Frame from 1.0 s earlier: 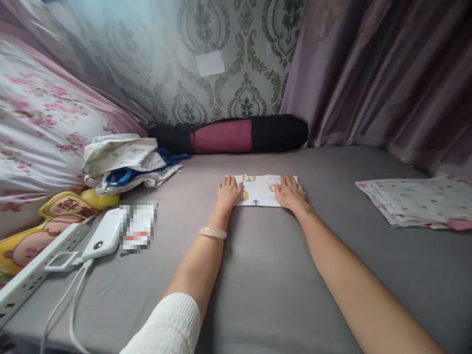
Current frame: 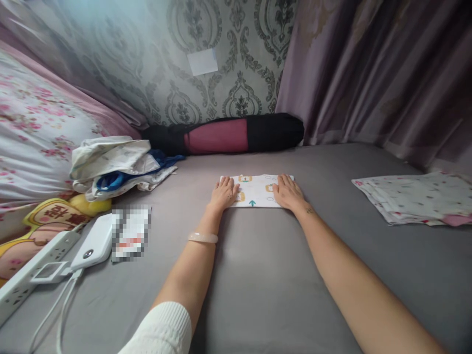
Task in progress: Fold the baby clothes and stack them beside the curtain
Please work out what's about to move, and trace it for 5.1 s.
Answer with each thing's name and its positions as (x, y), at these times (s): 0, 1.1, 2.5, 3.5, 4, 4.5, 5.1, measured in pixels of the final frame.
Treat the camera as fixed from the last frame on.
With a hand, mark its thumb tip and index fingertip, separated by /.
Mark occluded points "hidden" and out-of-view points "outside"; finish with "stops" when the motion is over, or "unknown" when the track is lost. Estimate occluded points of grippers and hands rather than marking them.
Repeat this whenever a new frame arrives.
left hand: (238, 186)/(234, 181) (248, 187)/(244, 179) (249, 188)/(250, 183) (217, 182)/(222, 180) (211, 179)/(215, 177) (205, 179)/(207, 175) (205, 179)/(206, 175)
right hand: (275, 185)/(280, 177) (268, 186)/(270, 177) (258, 190)/(256, 181) (240, 186)/(243, 177) (233, 187)/(236, 179) (224, 187)/(227, 179) (217, 187)/(221, 179)

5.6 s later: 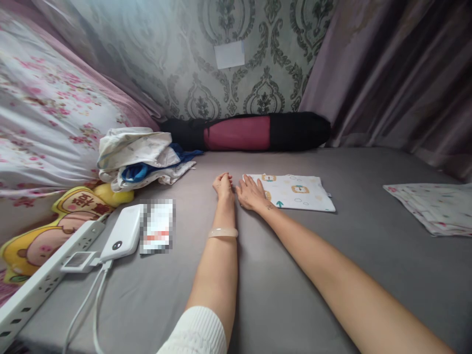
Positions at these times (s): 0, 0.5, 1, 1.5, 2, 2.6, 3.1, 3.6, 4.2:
left hand: (227, 176)/(228, 173) (248, 180)/(254, 174) (254, 182)/(259, 176) (269, 187)/(265, 181) (277, 189)/(271, 180) (276, 189)/(269, 179) (275, 189)/(269, 180) (272, 188)/(264, 179) (266, 185)/(259, 181)
right hand: (237, 187)/(239, 181) (253, 188)/(253, 180) (267, 185)/(264, 177) (275, 188)/(273, 179) (284, 189)/(281, 180) (291, 186)/(292, 177) (293, 186)/(294, 178) (300, 186)/(303, 179) (304, 184)/(308, 178)

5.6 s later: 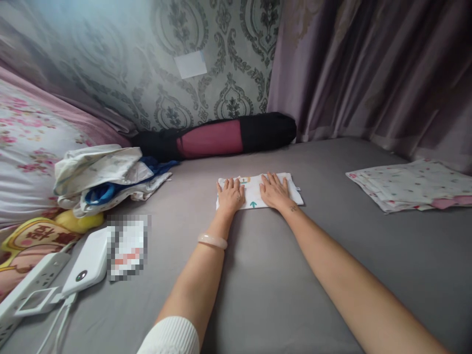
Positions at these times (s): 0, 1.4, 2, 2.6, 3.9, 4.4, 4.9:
white lion-print baby garment: (258, 191) (257, 191) (255, 166) (259, 190) (261, 199) stops
left hand: (243, 186)/(240, 179) (231, 180)/(233, 180) (223, 157)/(227, 156) (224, 197)/(234, 193) (256, 195)/(252, 187) (247, 194)/(243, 186) (241, 193)/(234, 188)
right hand: (261, 184)/(262, 175) (275, 175)/(272, 174) (286, 150)/(275, 150) (295, 188)/(284, 188) (259, 197)/(254, 187) (263, 192)/(264, 184) (275, 191)/(277, 182)

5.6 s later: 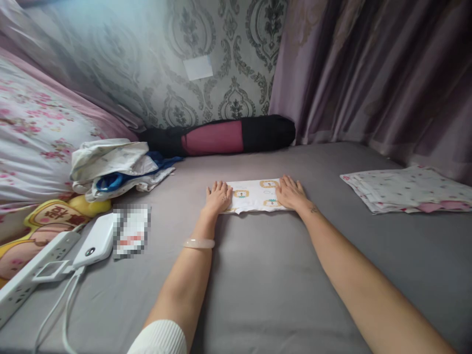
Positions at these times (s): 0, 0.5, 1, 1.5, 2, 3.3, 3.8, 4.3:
left hand: (231, 188)/(227, 184) (234, 189)/(229, 185) (239, 190)/(234, 185) (240, 190)/(235, 187) (250, 193)/(244, 187) (216, 184)/(219, 183) (208, 185)/(211, 183) (206, 185)/(210, 183)
right hand: (277, 186)/(280, 179) (275, 188)/(276, 181) (266, 188)/(266, 181) (265, 190)/(264, 183) (259, 193)/(261, 183) (236, 191)/(240, 183) (233, 192)/(237, 184) unknown

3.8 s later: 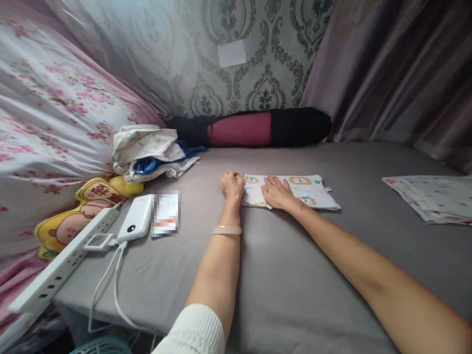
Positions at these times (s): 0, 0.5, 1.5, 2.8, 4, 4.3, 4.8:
left hand: (236, 176)/(238, 175) (234, 176)/(237, 175) (232, 175)/(235, 174) (242, 176)/(244, 175) (269, 188)/(271, 186) (272, 188)/(272, 185) (275, 189)/(273, 185)

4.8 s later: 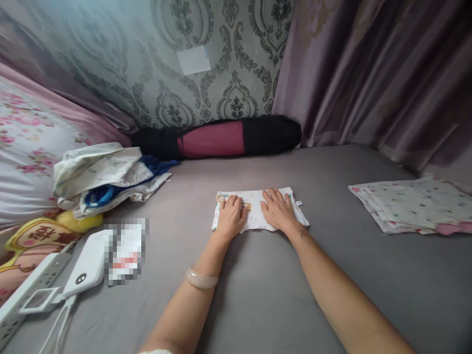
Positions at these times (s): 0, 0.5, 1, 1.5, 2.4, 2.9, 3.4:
left hand: (246, 208)/(245, 202) (245, 209)/(245, 203) (245, 209)/(245, 203) (244, 208)/(243, 202) (218, 204)/(216, 205) (225, 205)/(218, 209) (243, 192)/(233, 194)
right hand: (263, 203)/(263, 193) (268, 201)/(271, 192) (271, 200)/(278, 191) (276, 198)/(282, 190) (295, 199)/(298, 207) (288, 201)/(292, 206) (295, 195)/(296, 198)

